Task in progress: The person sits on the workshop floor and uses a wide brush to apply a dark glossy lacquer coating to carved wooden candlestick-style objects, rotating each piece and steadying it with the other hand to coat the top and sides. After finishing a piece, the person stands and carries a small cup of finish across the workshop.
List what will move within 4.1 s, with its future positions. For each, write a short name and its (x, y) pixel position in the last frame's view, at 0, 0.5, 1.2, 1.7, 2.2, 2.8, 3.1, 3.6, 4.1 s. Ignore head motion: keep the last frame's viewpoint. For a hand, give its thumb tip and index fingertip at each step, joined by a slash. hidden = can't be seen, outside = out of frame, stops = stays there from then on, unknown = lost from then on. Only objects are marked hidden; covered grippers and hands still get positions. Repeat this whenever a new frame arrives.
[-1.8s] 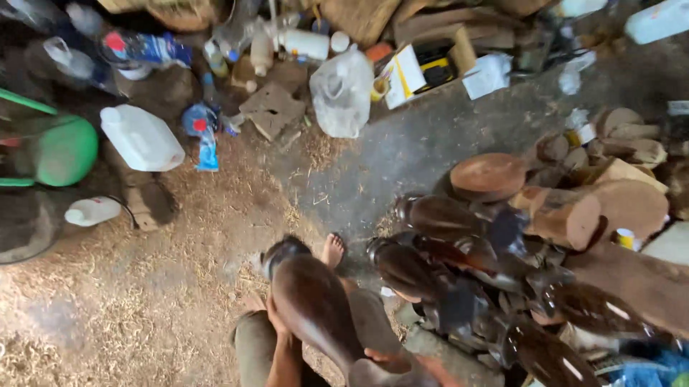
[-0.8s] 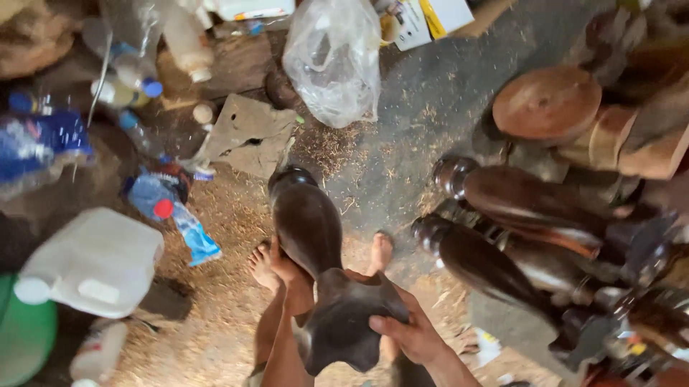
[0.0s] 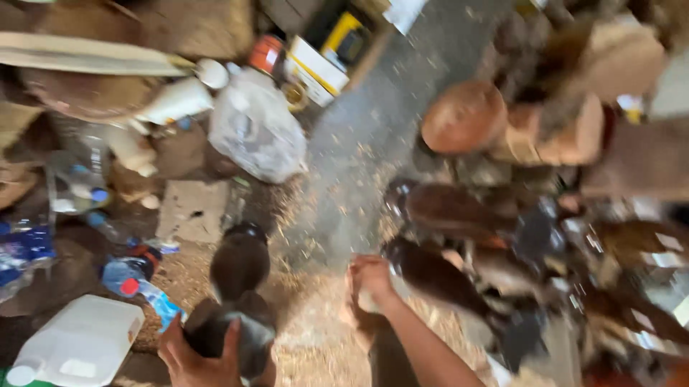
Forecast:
dark carved wooden vase with scalloped rim: (236, 299) (224, 299) (206, 298) (217, 301) stops
small white and yellow plastic cup: (294, 97) (294, 97) (305, 138) (307, 361) outside outside outside outside outside
wide paintbrush with yellow handle: (295, 84) (295, 84) (304, 144) outside outside outside outside outside outside
right hand: (353, 262)/(347, 256) (299, 107)/(316, 81) (305, 116)/(328, 78) (322, 296)/(332, 244) (307, 362)/(298, 347) outside outside outside outside/(235, 373)

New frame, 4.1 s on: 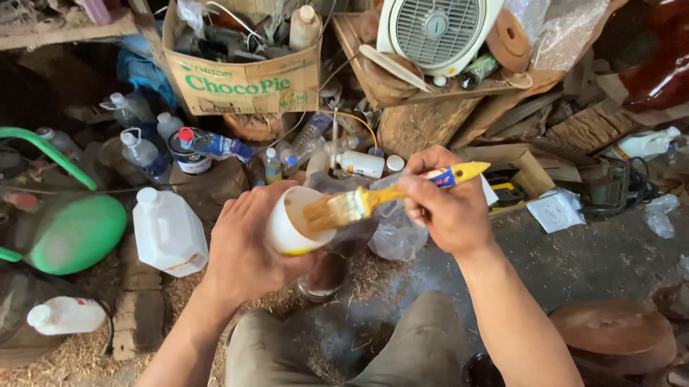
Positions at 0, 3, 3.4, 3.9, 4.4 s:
small white and yellow plastic cup: (298, 221) (194, 343) stops
wide paintbrush with yellow handle: (396, 193) (399, 178) (385, 188) (379, 181) (372, 178)
right hand: (408, 187)/(414, 178) (384, 176)/(390, 178) (383, 175)/(388, 179) (374, 179)/(379, 181) (374, 164)/(377, 165)

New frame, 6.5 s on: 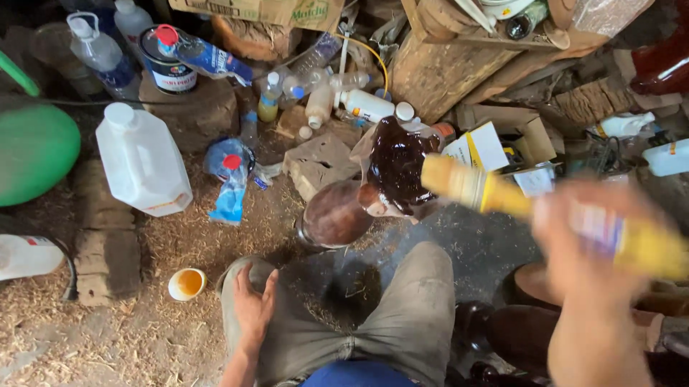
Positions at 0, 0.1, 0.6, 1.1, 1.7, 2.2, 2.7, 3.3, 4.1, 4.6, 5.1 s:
wide paintbrush with yellow handle: (544, 213) (500, 290) (371, 260) (436, 302) (535, 247) (492, 244) (511, 253) (543, 151) (528, 183) (540, 192) (388, 262)
left hand: (273, 274)/(247, 263) (274, 275)/(248, 263) (275, 279)/(249, 264) (278, 276)/(253, 260) (283, 271)/(256, 256) (283, 273)/(257, 257) (284, 272)/(257, 259) (281, 267)/(255, 254) (290, 264)/(264, 251) (284, 270)/(258, 256) (281, 275)/(256, 262)
right hand: (536, 202)/(550, 210) (495, 262)/(514, 267) (370, 278)/(362, 279) (423, 316)/(426, 315) (515, 240)/(525, 239) (510, 254)/(509, 245) (532, 260)/(537, 252) (542, 146)/(544, 147) (532, 174)/(532, 176) (542, 185)/(541, 189) (384, 296)/(382, 278)

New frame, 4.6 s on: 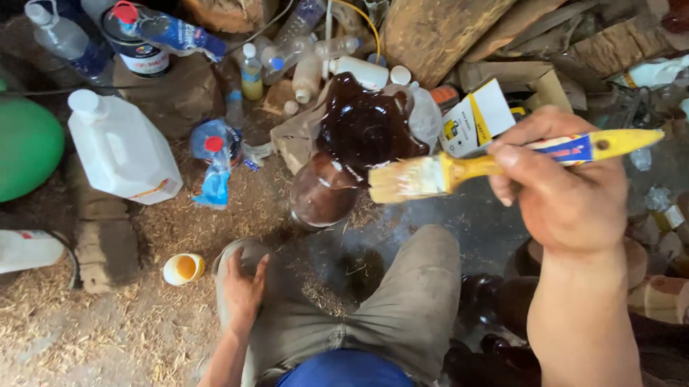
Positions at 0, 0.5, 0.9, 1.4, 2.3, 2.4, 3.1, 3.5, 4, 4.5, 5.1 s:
wide paintbrush with yellow handle: (501, 163) (342, 250) (335, 263) (429, 312) (460, 255) (450, 217) (378, 227) (364, 230) (396, 242) (370, 271) (382, 254)
left hand: (264, 258)/(239, 245) (262, 263)/(237, 251) (263, 261)/(237, 250) (297, 262)/(257, 238) (332, 237)/(295, 214) (314, 245)/(280, 220) (297, 237)/(274, 220) (275, 254)/(252, 240) (338, 232)/(295, 211) (353, 261)/(330, 224) (285, 256)/(250, 234)
right hand: (502, 155)/(502, 160) (339, 287)/(335, 268) (336, 291)/(330, 278) (433, 347)/(440, 336) (476, 265)/(479, 256) (471, 233)/(468, 225) (403, 243)/(398, 231) (389, 246)/(383, 232) (424, 259)/(414, 248) (388, 290)/(386, 281) (387, 287)/(372, 270)

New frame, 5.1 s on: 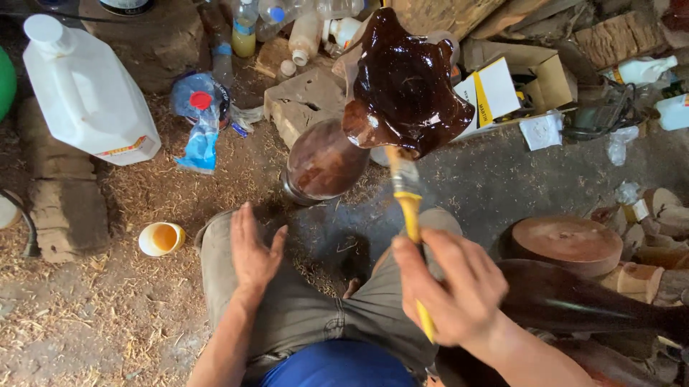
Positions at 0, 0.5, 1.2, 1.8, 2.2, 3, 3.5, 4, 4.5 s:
wide paintbrush with yellow handle: (412, 231) (441, 261) (469, 208) (423, 180) (408, 162) (325, 208) (430, 168) (457, 159) (453, 173)
left hand: (280, 230)/(242, 204) (291, 236)/(270, 213) (288, 191)/(272, 166) (168, 159)/(145, 132) (118, 225)/(83, 196) (146, 233)/(107, 206) (159, 216)/(117, 185) (169, 212)/(135, 177) (172, 207)/(140, 175)
right hand: (416, 267)/(403, 250) (425, 307)/(427, 284) (470, 254)/(486, 248) (436, 203)/(441, 198) (437, 176)/(431, 177) (334, 226)/(342, 228) (448, 185)/(446, 174) (474, 173)/(473, 165) (466, 192)/(472, 180)

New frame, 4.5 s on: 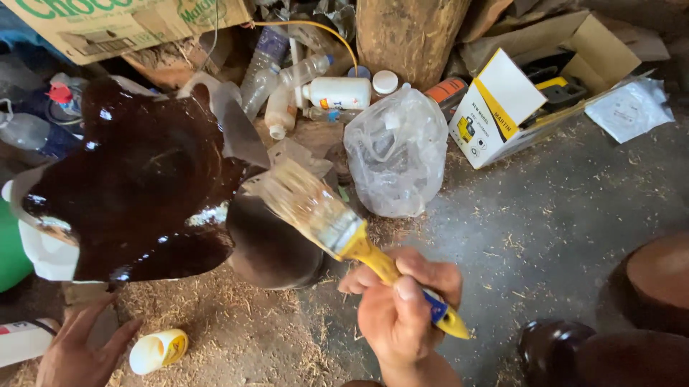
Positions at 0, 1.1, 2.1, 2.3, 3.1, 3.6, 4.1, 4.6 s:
dark carved wooden vase with scalloped rim: (188, 204) (188, 204) (188, 204) (188, 204) (216, 219) (197, 197) (253, 224) (249, 227)
wide paintbrush with yellow handle: (368, 255) (340, 276) (324, 376) (284, 365) outside (317, 299) outside outside
left hand: (138, 325)/(111, 296) (151, 306)/(127, 278) (133, 202)/(129, 179) (174, 222)/(180, 184) (267, 256)/(245, 218) (265, 245)/(251, 205) (260, 273)/(263, 216) (266, 305)/(227, 218)
right hand: (396, 281)/(403, 259) (362, 341)/(372, 330) outside outside outside (321, 309)/(317, 307) outside outside

